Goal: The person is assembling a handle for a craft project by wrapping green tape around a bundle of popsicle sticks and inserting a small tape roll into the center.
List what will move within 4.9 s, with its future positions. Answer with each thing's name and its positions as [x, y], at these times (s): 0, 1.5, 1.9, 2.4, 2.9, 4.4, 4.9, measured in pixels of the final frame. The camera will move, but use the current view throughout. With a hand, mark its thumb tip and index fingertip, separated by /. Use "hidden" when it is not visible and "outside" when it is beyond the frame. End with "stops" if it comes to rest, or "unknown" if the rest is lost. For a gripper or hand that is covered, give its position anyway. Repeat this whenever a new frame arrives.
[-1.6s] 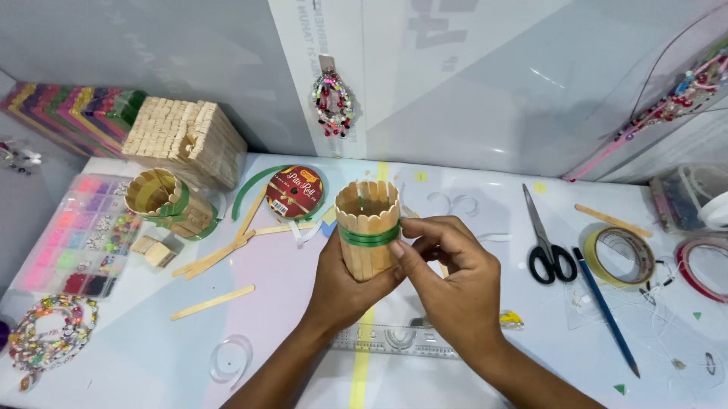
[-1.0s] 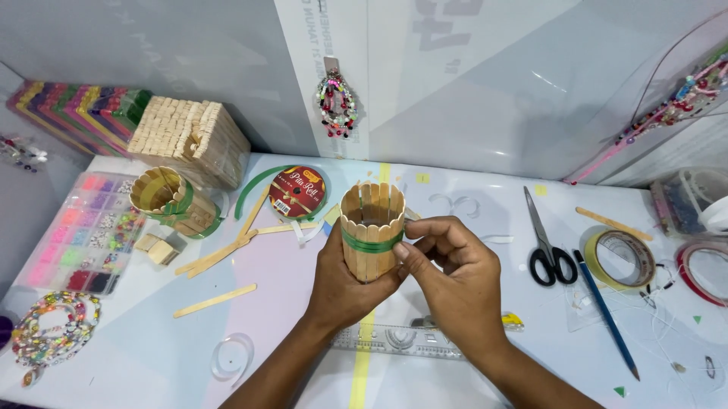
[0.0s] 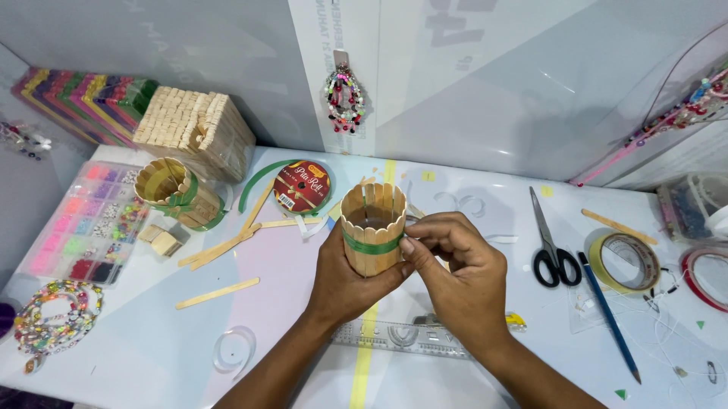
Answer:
popsicle stick cylinder with a green ribbon band: [373, 232] [392, 271] [400, 280] [407, 275] [411, 266] [406, 257] [408, 268]
left hand: [414, 259]/[390, 219] [410, 300]/[423, 258] [415, 314]/[432, 281] [427, 320]/[419, 281] [415, 292]/[391, 254] [409, 304]/[410, 219] [400, 305]/[395, 246]
right hand: [406, 243]/[407, 234] [418, 260]/[420, 212] [419, 275]/[427, 267] [417, 292]/[430, 287] [404, 279]/[458, 277] [421, 270]/[413, 270] [402, 280]/[395, 273]

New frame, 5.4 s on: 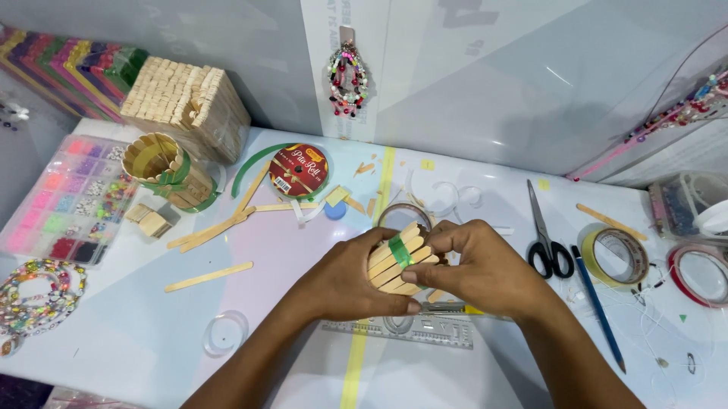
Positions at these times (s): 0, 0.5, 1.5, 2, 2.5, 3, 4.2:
popsicle stick cylinder with a green ribbon band: [402, 260] [398, 254] [393, 239] [390, 242] [389, 247] [388, 245] [410, 325]
left hand: [411, 305]/[402, 239] [423, 300]/[399, 224] [412, 288]/[381, 199] [405, 282]/[397, 215] [399, 292]/[399, 263] [402, 289]/[392, 272] [405, 327]/[393, 302]
right hand: [404, 280]/[410, 284] [401, 271]/[405, 280] [418, 254]/[417, 259] [412, 261]/[416, 269] [404, 260]/[414, 272] [402, 264]/[410, 270] [418, 313]/[424, 301]

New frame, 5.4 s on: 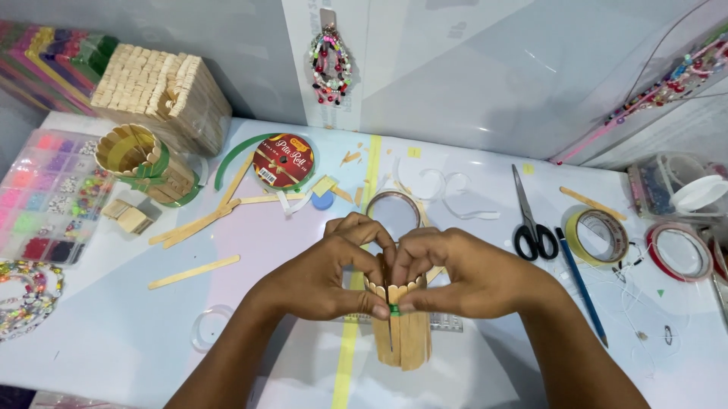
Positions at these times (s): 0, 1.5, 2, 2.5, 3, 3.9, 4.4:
popsicle stick cylinder with a green ribbon band: [400, 317] [390, 323] [390, 331] [394, 329] [400, 308] [382, 220] [371, 202]
left hand: [396, 322]/[377, 304] [383, 322]/[363, 306] [378, 326]/[365, 307] [378, 331]/[368, 308] [383, 300]/[398, 263] [405, 275]/[399, 224] [397, 235]/[383, 188]
right hand: [401, 309]/[398, 290] [408, 314]/[386, 283] [412, 320]/[391, 288] [411, 321]/[390, 289] [419, 297]/[394, 265] [446, 200]/[455, 146] [355, 292]/[361, 207]

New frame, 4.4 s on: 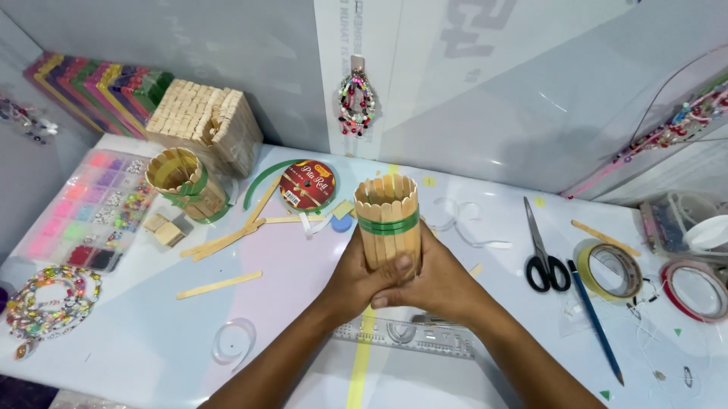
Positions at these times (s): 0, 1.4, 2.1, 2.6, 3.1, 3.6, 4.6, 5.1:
popsicle stick cylinder with a green ribbon band: [389, 224] [378, 241] [382, 243] [383, 243] [390, 238] [414, 213] [426, 230] [429, 249]
left hand: [413, 256]/[400, 211] [401, 295]/[404, 248] [410, 314]/[420, 234] [410, 302]/[413, 251] [414, 295]/[417, 235] [367, 222]/[361, 179] [431, 258]/[427, 204] [452, 276]/[431, 222]
right hand: [371, 308]/[379, 229] [363, 317]/[353, 267] [369, 307]/[357, 265] [372, 306]/[362, 266] [378, 299]/[367, 265] [393, 270]/[385, 236] [435, 277]/[441, 187] [394, 296]/[409, 196]

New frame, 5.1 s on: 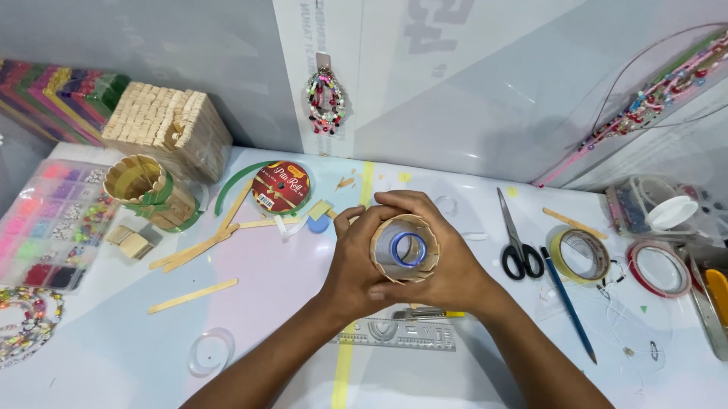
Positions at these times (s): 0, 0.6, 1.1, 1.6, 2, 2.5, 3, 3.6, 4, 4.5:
popsicle stick cylinder with a green ribbon band: [405, 249] [401, 264] [401, 268] [430, 247] [424, 251] stops
left hand: [429, 274]/[406, 221] [416, 270]/[411, 231] [413, 276]/[409, 231] [374, 256]/[396, 216] [387, 251]/[399, 225] [392, 250]/[401, 227] [397, 249]/[400, 227] [397, 253]/[397, 236] stops
right hand: [372, 299]/[382, 196] [360, 291]/[368, 236] [359, 292]/[369, 237] [392, 256]/[404, 212] [385, 265]/[396, 215] [387, 258]/[402, 214] [388, 257]/[405, 215] [385, 256]/[399, 211] [385, 255]/[399, 211] [385, 258]/[397, 216]

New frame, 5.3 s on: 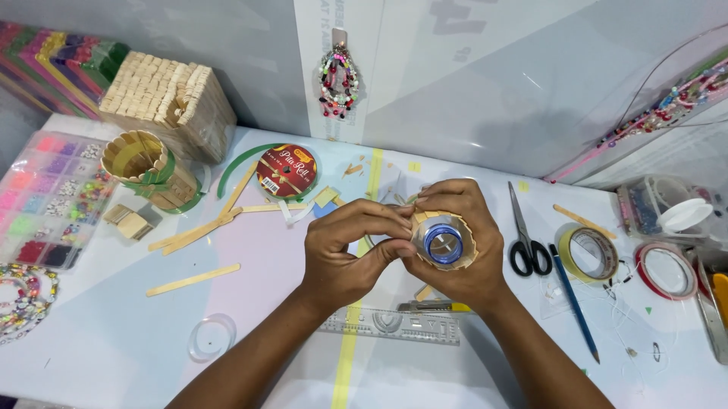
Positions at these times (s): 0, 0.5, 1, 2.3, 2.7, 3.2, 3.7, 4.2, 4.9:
popsicle stick cylinder with a green ribbon band: [442, 240] [443, 238] [443, 239] [445, 242] [445, 244] [448, 241] [451, 246] [462, 239] [456, 236]
left hand: [418, 243]/[413, 233] [415, 241]/[416, 232] [410, 246]/[414, 233] [415, 248]/[419, 239] [416, 248]/[421, 239] [420, 249]/[424, 238] [422, 251]/[426, 242] [429, 245]/[437, 229] [426, 237]/[433, 227]
right hand: [398, 246]/[418, 206] [399, 244]/[420, 203] [398, 244]/[422, 204] [402, 243]/[421, 210] [403, 242]/[421, 209] [402, 243]/[421, 207] [405, 246]/[423, 216] [410, 238]/[432, 209] [412, 235]/[431, 210]

